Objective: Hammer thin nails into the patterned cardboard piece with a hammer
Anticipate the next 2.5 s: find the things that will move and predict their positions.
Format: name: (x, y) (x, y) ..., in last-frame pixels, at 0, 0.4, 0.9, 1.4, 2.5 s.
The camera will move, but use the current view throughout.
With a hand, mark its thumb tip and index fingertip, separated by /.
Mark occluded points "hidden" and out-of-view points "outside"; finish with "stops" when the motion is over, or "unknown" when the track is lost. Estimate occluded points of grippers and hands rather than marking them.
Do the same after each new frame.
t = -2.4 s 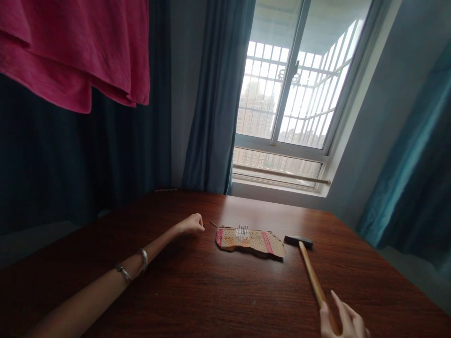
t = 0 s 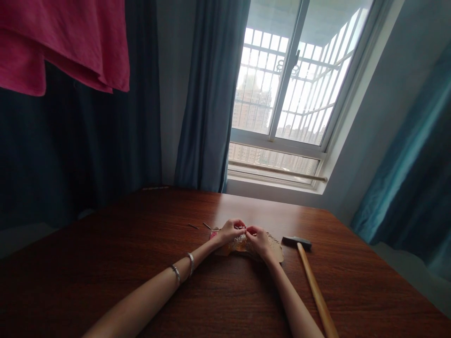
wooden-handled hammer: (311, 279) (311, 279) (310, 275) hidden (262, 248)
right hand: (247, 231)/(244, 232) (253, 230)/(250, 229) (313, 298)/(320, 298) unknown

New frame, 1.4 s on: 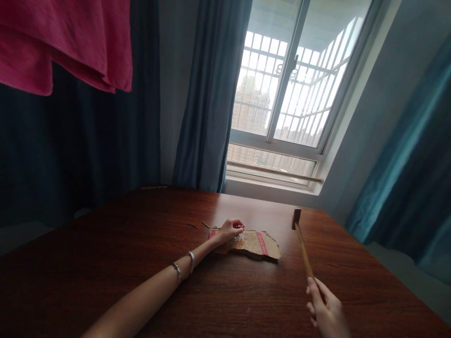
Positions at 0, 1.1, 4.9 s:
left hand: (243, 229)/(244, 229) (243, 230)/(244, 230) (189, 229)/(188, 226)

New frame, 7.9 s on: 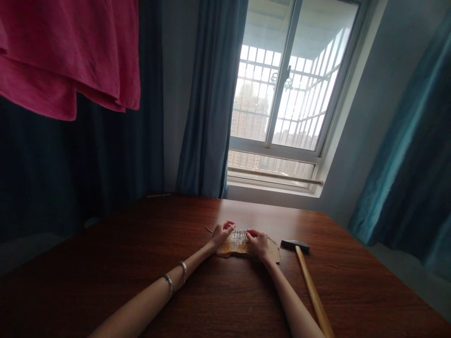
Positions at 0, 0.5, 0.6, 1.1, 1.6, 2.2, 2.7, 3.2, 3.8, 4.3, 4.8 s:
wooden-handled hammer: (309, 281) (309, 281) (309, 281) (309, 281) (309, 281) (308, 276) hidden hidden (264, 250) stops
left hand: (235, 226)/(236, 226) (247, 232)/(245, 229) (246, 233)/(246, 231) (246, 233)/(245, 232) stops
right hand: (248, 232)/(246, 233) (248, 234)/(245, 235) (248, 234)/(245, 235) (248, 236)/(245, 235) (248, 236)/(244, 235) (316, 292)/(321, 289) unknown

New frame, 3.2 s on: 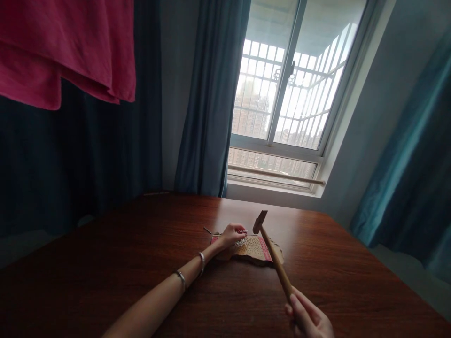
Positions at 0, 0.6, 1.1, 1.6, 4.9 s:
thin metal nail: (207, 230) (207, 230) (207, 230) (207, 230) (227, 215)
left hand: (246, 235)/(247, 234) (246, 235)/(246, 235) (246, 235)/(246, 235) (246, 236)/(246, 237) (225, 219)/(224, 220)

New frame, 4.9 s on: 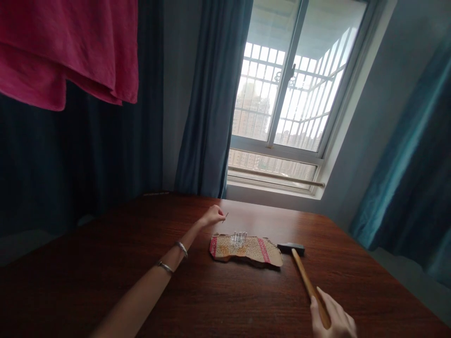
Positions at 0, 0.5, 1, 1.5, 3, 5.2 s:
wooden-handled hammer: hidden (307, 281) (307, 281) (307, 281) (307, 281) (293, 258)
thin metal nail: (226, 216) (254, 223) (255, 226) (255, 225) (248, 238) (247, 236)
left hand: (224, 220)/(223, 221) (254, 223)/(254, 225) (255, 225)/(255, 228) (255, 227)/(255, 229) (249, 233)/(248, 233) (247, 236)/(248, 235)

